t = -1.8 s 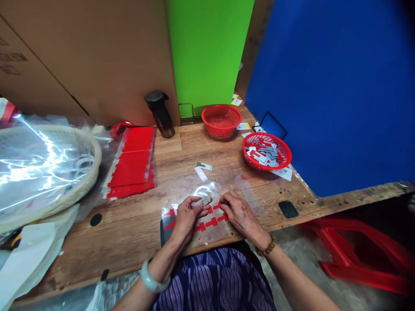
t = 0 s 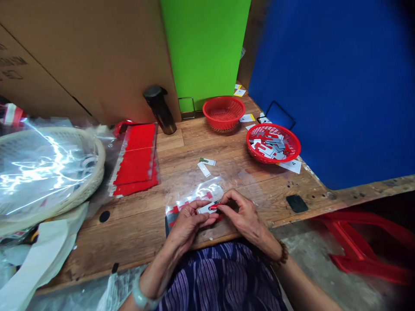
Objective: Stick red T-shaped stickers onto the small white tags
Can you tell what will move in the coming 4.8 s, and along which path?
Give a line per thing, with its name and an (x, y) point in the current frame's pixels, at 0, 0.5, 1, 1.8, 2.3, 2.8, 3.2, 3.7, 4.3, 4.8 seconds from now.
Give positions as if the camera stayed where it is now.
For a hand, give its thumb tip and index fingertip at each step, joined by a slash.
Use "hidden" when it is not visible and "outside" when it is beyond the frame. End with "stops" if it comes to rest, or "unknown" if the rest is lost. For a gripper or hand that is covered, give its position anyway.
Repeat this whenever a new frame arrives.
small white tag: (207, 208) (208, 208) (208, 208) (206, 206) (205, 207) (205, 207) (204, 208) (204, 209) (205, 211) (262, 151)
left hand: (214, 215)/(210, 203) (213, 215)/(211, 203) (213, 216)/(211, 204) (213, 209)/(208, 203) (212, 210)/(207, 202) (212, 210)/(207, 203) (211, 211)/(206, 204) (212, 213)/(207, 206) (215, 210)/(210, 209) (206, 203)/(205, 200)
right hand: (220, 205)/(222, 207) (219, 206)/(221, 208) (219, 206)/(222, 209) (217, 208)/(218, 211) (221, 206)/(219, 208) (219, 204)/(217, 206) (218, 204)/(217, 199) (217, 204)/(214, 208) (214, 207)/(215, 213) (261, 157)/(262, 158)

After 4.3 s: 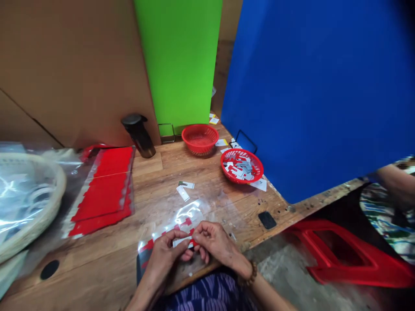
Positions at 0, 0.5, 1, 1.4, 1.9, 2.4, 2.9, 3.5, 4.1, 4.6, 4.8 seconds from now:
small white tag: (183, 241) (233, 175) hidden hidden hidden hidden hidden hidden hidden hidden hidden
small white tag: (187, 184) (187, 184) (185, 185) (188, 185) (182, 226) (194, 242) (187, 231) (191, 231) stops
left hand: (193, 238)/(189, 237) (184, 232)/(183, 228) (183, 231)/(184, 228) (184, 230)/(183, 228) (183, 224)/(183, 231) (196, 240)/(197, 243) (190, 235)/(187, 236) (196, 232)/(192, 232) (196, 232)/(190, 228) stops
right hand: (192, 235)/(194, 241) (232, 181)/(233, 181) (193, 189)/(192, 187) (191, 188)/(196, 187) (188, 229)/(193, 230) (199, 230)/(193, 229) (214, 225)/(212, 225) (212, 236)/(208, 234) (213, 235)/(210, 225) (213, 239)/(211, 246) (213, 248)/(214, 252)

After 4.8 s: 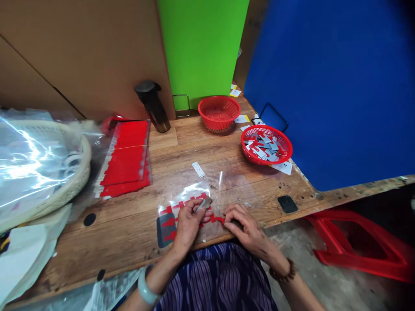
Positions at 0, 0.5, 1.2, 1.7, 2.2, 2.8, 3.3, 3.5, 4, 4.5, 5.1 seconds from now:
small white tag: (205, 204) (205, 211) stops
red T-shaped sticker: (220, 219) (216, 213) (212, 212) stops
left hand: (209, 206)/(204, 202) (208, 218)/(206, 206) (212, 220)/(208, 207) stops
right hand: (228, 223)/(229, 227) (222, 211)/(224, 212) (220, 210)/(220, 211) (219, 211)/(219, 212) (219, 210)/(218, 212) (218, 211)/(217, 213) (216, 213)/(215, 216) (218, 213)/(217, 216) (220, 209)/(218, 212) stops

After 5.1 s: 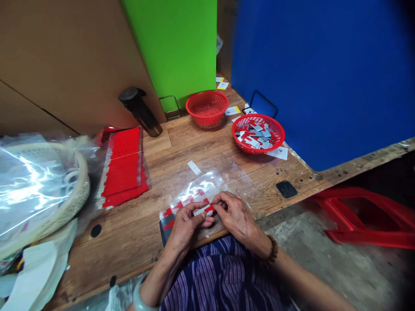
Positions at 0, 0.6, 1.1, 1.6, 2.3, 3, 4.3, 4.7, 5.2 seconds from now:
small white tag: (194, 168) (194, 168) (194, 168) (194, 168) (194, 168) (187, 174) (195, 201) (182, 196) (183, 194)
left hand: (211, 212)/(207, 205) (210, 216)/(206, 207) (211, 215)/(208, 208) (208, 212)/(207, 210) (198, 207)/(199, 203) (193, 203)/(195, 199) (195, 205)/(194, 205) (184, 198)/(184, 196) (186, 194)/(185, 194)
right hand: (216, 204)/(215, 208) (216, 204)/(216, 192) (210, 206)/(212, 213) (204, 214)/(208, 214) (212, 165)/(212, 163) (196, 174)/(194, 176) (210, 195)/(205, 185) (211, 195)/(207, 196) (203, 190)/(201, 193)

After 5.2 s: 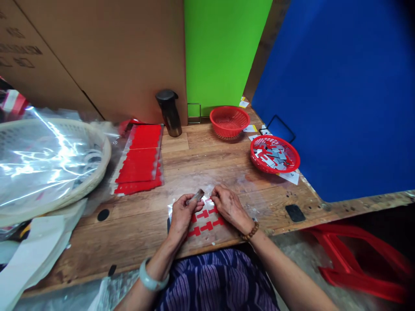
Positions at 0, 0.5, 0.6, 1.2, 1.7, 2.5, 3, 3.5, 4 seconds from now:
small white tag: (196, 196) (196, 197) (196, 197) (205, 206) (210, 211) stops
red T-shaped sticker: (213, 210) (210, 200) (209, 200) (214, 208) stops
left hand: (200, 197)/(197, 196) (200, 199)/(197, 196) (200, 200)/(197, 196) (207, 212)/(204, 201) (215, 218)/(212, 205) stops
right hand: (216, 196)/(214, 199) (217, 200)/(213, 202) (216, 202)/(214, 205) (219, 205)/(221, 207) (221, 210)/(223, 212) (221, 210)/(221, 212) (220, 212)/(219, 214) (224, 209)/(222, 212) (223, 208)/(222, 211)

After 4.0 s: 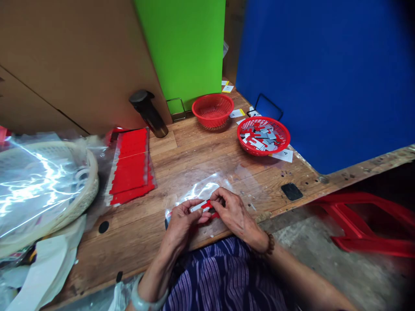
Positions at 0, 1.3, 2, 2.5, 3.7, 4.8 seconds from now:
small white tag: (199, 206) (203, 203) (199, 209) (199, 210) (201, 203) (202, 261)
red T-shaped sticker: (206, 205) (207, 203) (206, 208) (206, 209) hidden (212, 259)
left hand: (207, 210)/(202, 200) (202, 209)/(203, 200) (206, 212)/(202, 204) (207, 212)/(202, 203) (201, 213)/(204, 202) (213, 266)/(207, 242)
right hand: (214, 201)/(213, 204) (214, 206)/(212, 208) (213, 204)/(211, 206) (214, 205)/(211, 206) (213, 218)/(211, 185) (225, 248)/(217, 255)

